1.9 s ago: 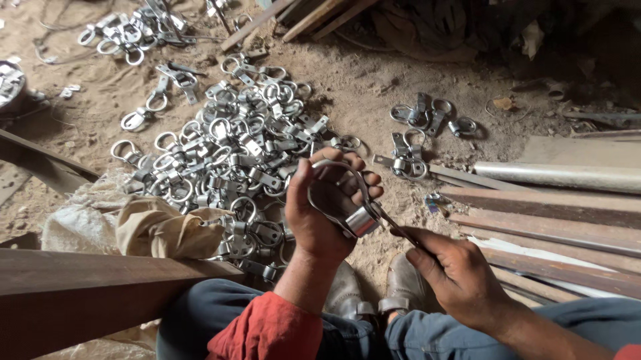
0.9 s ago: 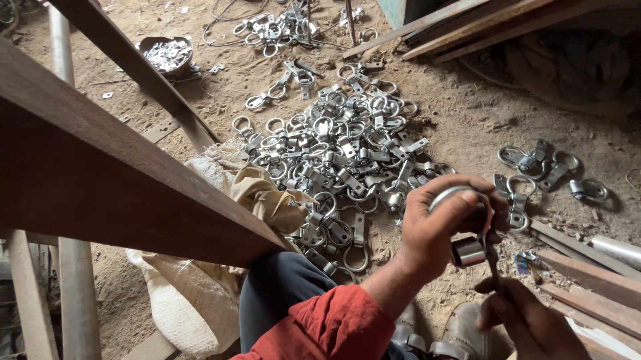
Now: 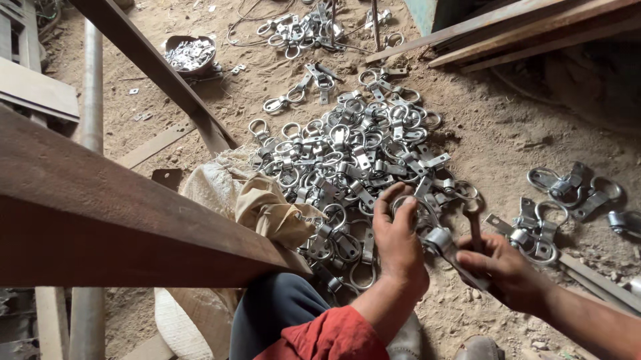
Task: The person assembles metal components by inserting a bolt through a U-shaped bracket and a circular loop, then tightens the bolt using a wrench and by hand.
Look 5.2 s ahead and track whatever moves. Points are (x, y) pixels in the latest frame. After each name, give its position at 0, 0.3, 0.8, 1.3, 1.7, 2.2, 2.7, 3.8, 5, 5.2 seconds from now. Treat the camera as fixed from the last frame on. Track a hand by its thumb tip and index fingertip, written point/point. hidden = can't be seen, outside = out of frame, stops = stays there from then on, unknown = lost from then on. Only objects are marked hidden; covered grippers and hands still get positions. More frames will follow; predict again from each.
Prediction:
open-ended wrench: (476, 235) (466, 211) (471, 204) (499, 215) (550, 224) (563, 227) (549, 235) (541, 276) (482, 252) (479, 262)
steel loop and bracket assembly: (434, 235) (448, 214) (452, 220) (505, 230) (531, 245) stops
steel loop and bracket assembly: hidden hidden (418, 227) (418, 227) (418, 227) (418, 227) (418, 227) (467, 241) (435, 218) (440, 225)
left hand: (410, 199)/(408, 187) (441, 200)/(440, 183) (499, 261)/(498, 247) (508, 259)/(507, 243) (486, 320)/(488, 298) (438, 271)/(435, 248) (418, 254)/(430, 229) (451, 195)/(469, 200) (445, 178)/(448, 181) (447, 184)/(448, 192)
right hand: (461, 258)/(455, 264) (448, 228)/(445, 230) (460, 227)/(457, 230) (509, 228)/(509, 229) (567, 236)/(566, 233) (575, 238)/(572, 235) (558, 243)/(559, 235) (512, 301)/(502, 298) (483, 264)/(482, 252) (474, 272)/(472, 261)

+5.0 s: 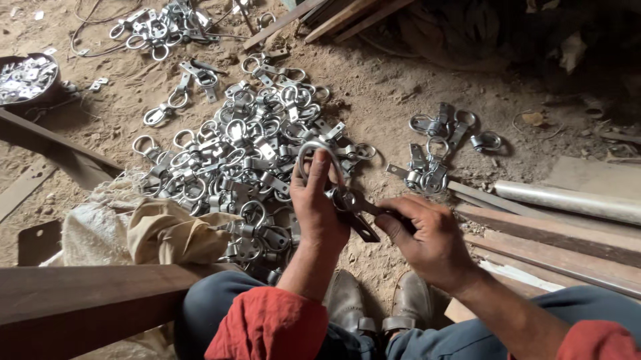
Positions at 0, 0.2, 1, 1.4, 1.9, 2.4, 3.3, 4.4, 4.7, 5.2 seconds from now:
open-ended wrench: (375, 210) (377, 219) (387, 225) (390, 230) (392, 229) (389, 235) (401, 234) (395, 243) stops
steel loop and bracket assembly: (335, 190) (341, 195) (358, 206) (360, 209) (360, 212) (359, 215) (370, 222) stops
left hand: (320, 154)/(327, 155) (323, 159)/(330, 165) (336, 159)/(363, 172) (335, 161)/(363, 173) (336, 165)/(367, 181) (330, 165)/(361, 197) (348, 163)/(369, 202) (360, 176)/(372, 179) (352, 174)/(369, 186) (353, 171)/(370, 193)
right hand: (377, 222)/(376, 209) (375, 230)/(372, 220) (390, 239)/(390, 225) (388, 243)/(386, 225) (393, 240)/(393, 223) (385, 245)/(401, 247) (396, 241)/(407, 236) (389, 251)/(409, 256) (386, 249)/(409, 254) (384, 252)/(404, 252)

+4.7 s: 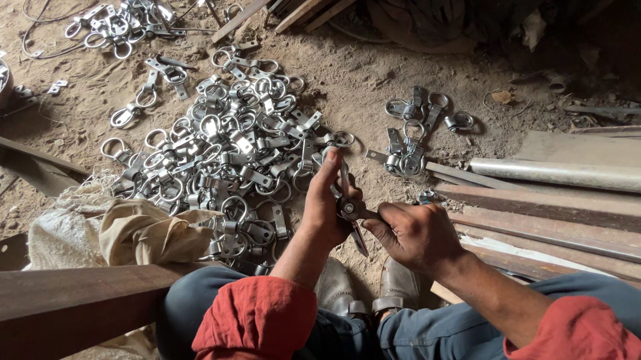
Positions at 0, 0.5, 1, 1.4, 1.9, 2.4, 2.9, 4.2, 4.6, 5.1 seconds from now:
open-ended wrench: (371, 215) (369, 214) (378, 216) (382, 216) (412, 190) (379, 210) (364, 231) (359, 235) (369, 231) (358, 237)
steel loop and bracket assembly: (347, 200) (346, 200) (353, 206) (356, 209) (320, 191) (328, 191) (332, 190) (330, 196) (339, 199) (340, 191)
left hand: (328, 152)/(347, 165) (329, 149)/(348, 171) (336, 152)/(355, 165) (355, 159)/(366, 180) (293, 143)/(316, 149) (289, 153)/(319, 160) (286, 168)/(324, 172) (281, 165)/(326, 189) (304, 154)/(335, 188) (320, 157)/(338, 162)
right hand: (365, 222)/(387, 225) (363, 224)/(382, 224) (369, 225)/(402, 227) (377, 227)/(404, 219) (391, 200)/(390, 199) (368, 228)/(374, 233) (367, 237)/(354, 260) (362, 242)/(378, 275) (375, 245)/(396, 271) (364, 243)/(368, 276)

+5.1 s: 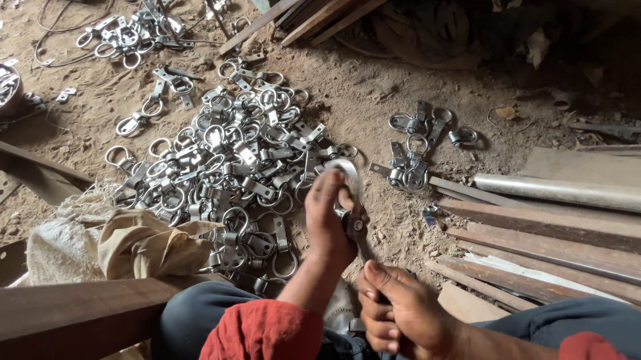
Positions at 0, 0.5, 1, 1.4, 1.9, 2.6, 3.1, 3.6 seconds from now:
open-ended wrench: (367, 255) (402, 239) (407, 230) (411, 226) (408, 226) (435, 204) (429, 218) (406, 207)
steel loop and bracket assembly: (349, 208) (339, 205) (354, 199) (366, 201) (361, 212) (334, 202) (339, 208) (347, 213)
left hand: (328, 174)/(346, 177) (305, 169)/(325, 179) (313, 159)/(341, 167) (323, 161)/(355, 148) (338, 158)/(346, 148) (293, 160)/(326, 142) (287, 165)/(330, 146) (293, 167)/(341, 148)
right hand: (372, 261)/(376, 296) (385, 258)/(392, 267) (388, 257)/(393, 235) (393, 255)/(389, 240) (403, 252)/(397, 246) (425, 210)/(411, 204) (432, 237)/(422, 236) (409, 235)/(393, 239)

